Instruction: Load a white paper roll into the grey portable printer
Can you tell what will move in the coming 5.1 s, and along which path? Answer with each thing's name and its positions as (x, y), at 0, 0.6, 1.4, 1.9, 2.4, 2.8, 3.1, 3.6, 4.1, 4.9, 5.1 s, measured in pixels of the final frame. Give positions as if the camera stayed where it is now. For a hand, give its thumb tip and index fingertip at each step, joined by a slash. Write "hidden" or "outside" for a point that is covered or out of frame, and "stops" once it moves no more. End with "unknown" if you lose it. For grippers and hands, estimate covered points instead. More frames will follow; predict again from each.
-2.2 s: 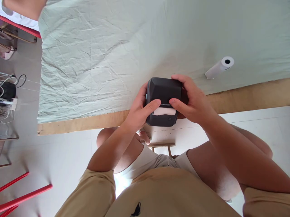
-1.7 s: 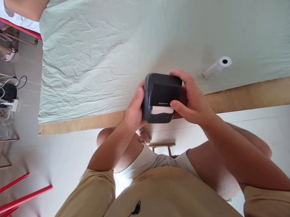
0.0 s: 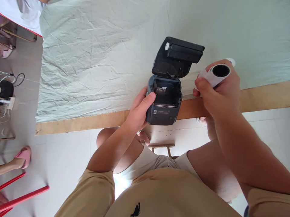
thin white paper roll with wide black core: (213, 76) (194, 80) stops
thick white paper roll with narrow core: (231, 62) (218, 71) (250, 46) (168, 89) (164, 98) (168, 100) (167, 112) (165, 114) (163, 113) (167, 97) (169, 99)
left hand: (154, 86)/(159, 94) (154, 87)/(160, 90) (157, 90)/(159, 94) (156, 90)/(161, 93) (164, 100)/(161, 92) (165, 111)/(154, 77) (166, 111)/(154, 79) (160, 99)/(159, 86) (143, 80)/(154, 93) (153, 92)/(157, 90) (157, 94)/(161, 92)
right hand: (191, 79)/(199, 76) (200, 80)/(208, 61) (224, 69)/(273, 13) (171, 89)/(169, 96) (164, 106)/(167, 114) (202, 89)/(201, 84) (170, 99)/(192, 111) (167, 105)/(186, 111) (168, 111)/(192, 109) (187, 89)/(198, 99) (183, 91)/(182, 100)

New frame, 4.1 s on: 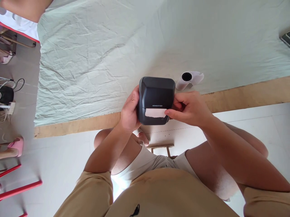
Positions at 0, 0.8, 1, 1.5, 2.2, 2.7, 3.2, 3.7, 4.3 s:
grey portable printer: (156, 101) (159, 97) (159, 97) (158, 97) (158, 97) (159, 96) (159, 96) (159, 101) (158, 95)
thin white paper roll with wide black core: (184, 81) (184, 81) (184, 81) (184, 81) (184, 81) (186, 83) (184, 84) (166, 93) (157, 101)
thick white paper roll with narrow core: (155, 113) (159, 98) (160, 100) (169, 102) (217, 68) (213, 70) stops
left hand: (135, 82)/(148, 94) (146, 93)/(150, 91) (149, 95)/(154, 93) (148, 96)/(152, 83) (148, 90)/(150, 82) (147, 90)/(150, 83) (148, 91)/(151, 82) (150, 92)/(151, 83) (157, 105)/(152, 82)
right hand: (162, 111)/(185, 109) (177, 89)/(187, 98) (174, 92)/(173, 100) (181, 104)/(172, 96) (203, 73)/(218, 56) (179, 87)/(178, 74) (180, 89)/(178, 79) (171, 95)/(162, 93) (165, 110)/(163, 113)

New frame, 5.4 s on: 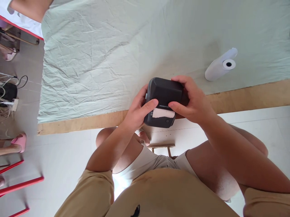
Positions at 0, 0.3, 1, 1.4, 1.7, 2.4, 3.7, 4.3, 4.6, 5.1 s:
grey portable printer: (163, 102) (163, 101) (161, 101) (164, 98) stops
thin white paper roll with wide black core: (163, 113) (163, 113) (161, 113) (163, 97) (165, 98) (217, 77) (189, 79) stops
thick white paper roll with narrow core: (220, 69) (220, 69) (220, 69) (220, 69) (220, 69) (220, 69) (215, 69) (218, 69) (216, 69) (194, 79)
left hand: (156, 99)/(159, 85) (147, 86)/(158, 89) (146, 79)/(144, 104) (150, 85)/(157, 93) (153, 88)/(158, 95) (152, 84)/(156, 94) (154, 88)/(156, 93) (154, 88)/(156, 92) stops

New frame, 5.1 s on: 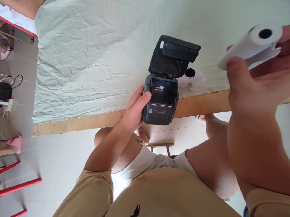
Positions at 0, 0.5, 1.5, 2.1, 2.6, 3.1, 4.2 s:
thick white paper roll with narrow core: (195, 76) (160, 92) (162, 111) (160, 113) (158, 113) (161, 97) (233, 61)
left hand: (155, 87)/(156, 91) (152, 86)/(155, 92) (159, 109)/(148, 76) (144, 87)/(153, 86) (140, 80)/(142, 101) (150, 89)/(155, 90) (150, 87)/(156, 90)

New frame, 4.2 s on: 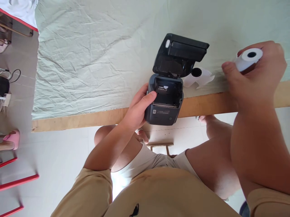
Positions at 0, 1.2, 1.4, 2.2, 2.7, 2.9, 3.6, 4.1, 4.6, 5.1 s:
thin white paper roll with wide black core: (193, 77) (203, 74) (194, 89) (164, 97) (168, 105) (168, 111) (167, 111) (163, 110) (166, 95) (168, 93)
thick white paper roll with narrow core: (246, 60) (234, 59) stops
left hand: (156, 85)/(161, 89) (155, 85)/(160, 89) (154, 85)/(160, 88) (159, 94)/(160, 88) (160, 118)/(156, 79) (158, 113)/(155, 79) (149, 85)/(159, 77) (147, 75)/(148, 100) (148, 84)/(161, 90) (157, 88)/(163, 93)
right hand: (185, 73)/(188, 55) (191, 82)/(200, 58) (182, 94)/(191, 80) (169, 108)/(162, 109) (207, 86)/(207, 60) (181, 92)/(176, 75) (167, 101)/(167, 76) (166, 109)/(165, 75) (191, 81)/(196, 81) (175, 92)/(171, 91)

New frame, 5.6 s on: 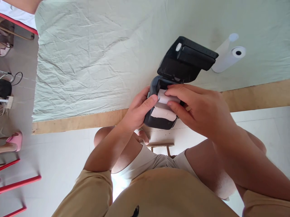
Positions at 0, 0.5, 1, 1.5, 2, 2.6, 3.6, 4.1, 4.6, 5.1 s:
thin white paper roll with wide black core: (167, 98) (226, 65) (225, 66) (198, 77) stops
thick white paper roll with narrow core: (229, 58) (229, 58) (229, 58) (229, 58) (228, 58) (227, 61) (188, 88) (164, 96) (165, 96) (167, 101)
left hand: (157, 89)/(163, 96) (152, 86)/(161, 93) (158, 88)/(159, 94) (157, 90)/(159, 93) (157, 90)/(158, 94) (154, 87)/(158, 93) (152, 86)/(158, 94) (155, 87)/(158, 94) (161, 102)/(156, 79) (162, 121)/(153, 74)
right hand: (169, 101)/(164, 101) (206, 76)/(205, 58) (205, 73)/(213, 64) (189, 88)/(194, 63) (214, 76)/(228, 47) (212, 75)/(226, 50) (179, 96)/(179, 68) (163, 110)/(164, 106) (163, 109)/(162, 113) (194, 97)/(200, 67)

